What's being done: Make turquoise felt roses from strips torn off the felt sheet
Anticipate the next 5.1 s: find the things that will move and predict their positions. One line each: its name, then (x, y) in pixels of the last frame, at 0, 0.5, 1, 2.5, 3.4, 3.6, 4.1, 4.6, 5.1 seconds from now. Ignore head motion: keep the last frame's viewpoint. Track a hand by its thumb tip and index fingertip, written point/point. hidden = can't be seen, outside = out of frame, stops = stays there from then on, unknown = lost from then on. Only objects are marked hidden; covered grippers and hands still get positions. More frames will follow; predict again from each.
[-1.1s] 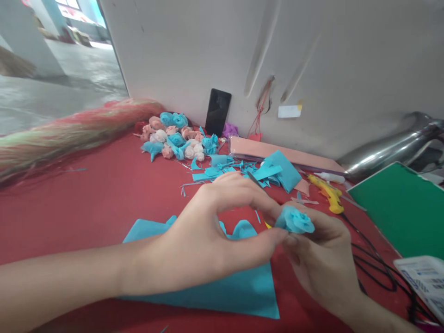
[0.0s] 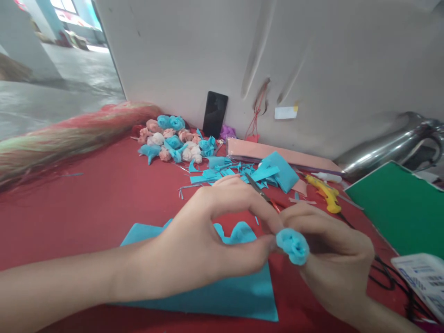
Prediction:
turquoise felt rose: (293, 245) (287, 245) (280, 238) (291, 222) (287, 224) (286, 225) (285, 223) stops
left hand: (264, 236)/(279, 246) (282, 244)/(291, 249) (271, 234)/(290, 239) (278, 216)/(276, 231) (282, 224)/(274, 234) (281, 225)/(274, 237) (276, 230)/(272, 238) (278, 238)/(268, 242) (278, 229)/(270, 240)
right hand: (269, 235)/(278, 244) (274, 231)/(284, 242) (270, 227)/(269, 237) (267, 227)/(277, 227) (266, 226)/(270, 230) (264, 228)/(269, 228) (265, 225)/(269, 230) stops

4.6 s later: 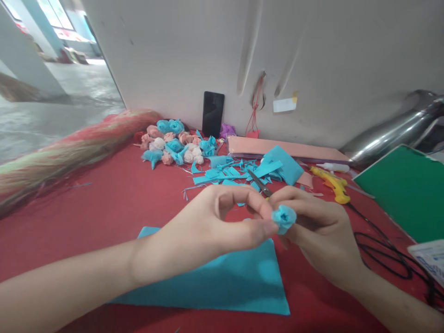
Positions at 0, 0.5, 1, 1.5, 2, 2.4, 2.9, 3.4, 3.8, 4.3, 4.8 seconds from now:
turquoise felt rose: (284, 218) (285, 216) (290, 208) (297, 209) (298, 204) (294, 211) (294, 230) (299, 241) (291, 255) (274, 269) (269, 279)
left hand: (280, 233)/(270, 237) (279, 224)/(272, 235) (270, 206)/(275, 229) (272, 206)/(289, 230) (269, 201)/(285, 209) (262, 208)/(285, 210) (263, 210)/(291, 219) (262, 218)/(298, 234) (274, 236)/(296, 250) (283, 297)/(283, 266) (268, 292)/(266, 270)
right hand: (267, 218)/(266, 226) (267, 218)/(268, 226) (271, 212)/(271, 223) (279, 211)/(274, 209) (275, 204)/(277, 197) (273, 205)/(279, 205) (271, 219)/(281, 220) (272, 225)/(289, 234) (271, 233)/(285, 244) (268, 249)/(280, 267) (263, 255)/(279, 273)

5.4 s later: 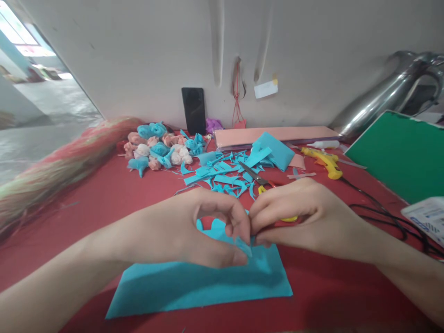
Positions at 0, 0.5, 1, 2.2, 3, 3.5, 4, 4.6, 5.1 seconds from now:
turquoise felt rose: (243, 248) (260, 246) (260, 239) (254, 244) (263, 228) (254, 193) (252, 196) (256, 211) (258, 229)
left hand: (244, 261)/(242, 251) (256, 243)/(258, 240) (255, 227)/(260, 236) (256, 227)/(254, 237) (242, 193)/(251, 205) (248, 201)/(255, 204) (250, 204)/(262, 203) (253, 220)/(266, 216) (255, 242)/(264, 239)
right hand: (252, 241)/(246, 246) (253, 230)/(246, 240) (259, 229)/(249, 234) (250, 234)/(246, 237) (255, 223)/(253, 222) (248, 206)/(253, 200) (243, 207)/(245, 207) (252, 227)/(248, 230) (258, 249)/(251, 249)

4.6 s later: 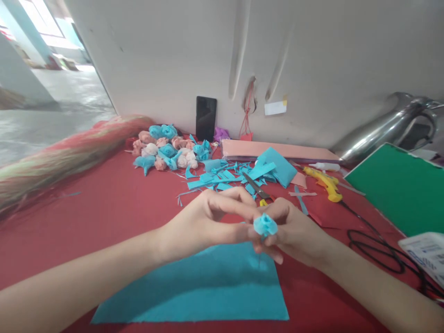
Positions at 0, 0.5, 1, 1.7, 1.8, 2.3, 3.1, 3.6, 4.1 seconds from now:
turquoise felt rose: (265, 225) (267, 243) (268, 222) (273, 230) (278, 227) (271, 220) (267, 224) (287, 187) (285, 195)
left hand: (262, 234)/(277, 231) (261, 256)/(273, 254) (266, 225)/(270, 221) (264, 239)/(277, 227) (262, 230)/(275, 227) (269, 235)/(264, 223) (262, 224)/(258, 215) (262, 232)/(264, 241) (262, 235)/(264, 238)
right hand: (261, 241)/(256, 242) (267, 263)/(259, 262) (257, 228)/(258, 226) (276, 222)/(258, 214) (278, 221)/(258, 214) (272, 215)/(254, 213) (275, 215)/(258, 219) (278, 199)/(273, 212) (273, 206)/(266, 214)

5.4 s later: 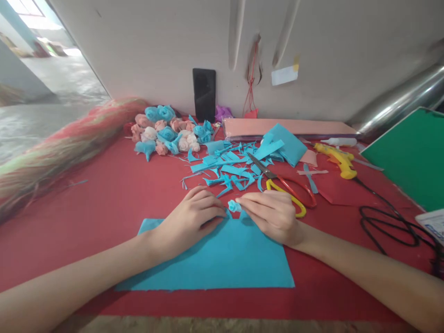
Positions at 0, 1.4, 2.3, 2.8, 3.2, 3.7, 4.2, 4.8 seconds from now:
turquoise felt rose: (234, 206) (300, 237) (337, 208) (319, 210) (297, 204) (310, 200) (295, 199) (307, 204)
small turquoise felt petal: hidden (237, 195) (290, 187) (297, 196) (285, 185) (289, 183) (283, 183) (290, 189)
left hand: (221, 217)/(226, 219) (227, 184)/(230, 188) (284, 192)/(301, 192) (292, 201)/(305, 198) (280, 188)/(295, 193) (276, 186)/(295, 201) (278, 188)/(294, 209) (277, 204)/(319, 215)
right hand: (245, 205)/(235, 206) (293, 216)/(271, 221) (294, 208)/(308, 205) (284, 201)/(288, 207) (276, 199)/(279, 202) (277, 199)/(282, 206) (275, 200)/(279, 197) (277, 194)/(278, 204)

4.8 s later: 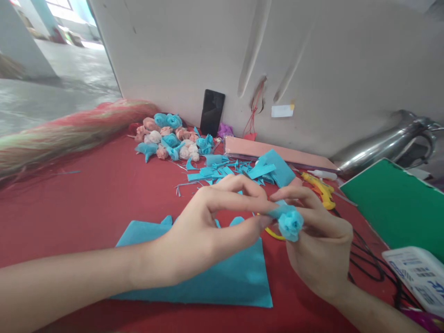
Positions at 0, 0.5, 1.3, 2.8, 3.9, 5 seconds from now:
turquoise felt rose: (291, 224) (288, 223) (284, 214) (272, 202) (267, 199) (278, 208)
small turquoise felt petal: (279, 209) (279, 209) (275, 202) (265, 199) (261, 202) hidden
left hand: (267, 221)/(299, 233) (270, 221)/(312, 230) (269, 219)/(296, 224) (267, 209)/(268, 227) (266, 208)/(259, 215) (259, 205)/(261, 216)
right hand: (267, 213)/(267, 221) (271, 214)/(268, 222) (265, 212)/(271, 216) (263, 213)/(264, 221) (262, 212)/(258, 213) (272, 219)/(269, 213)

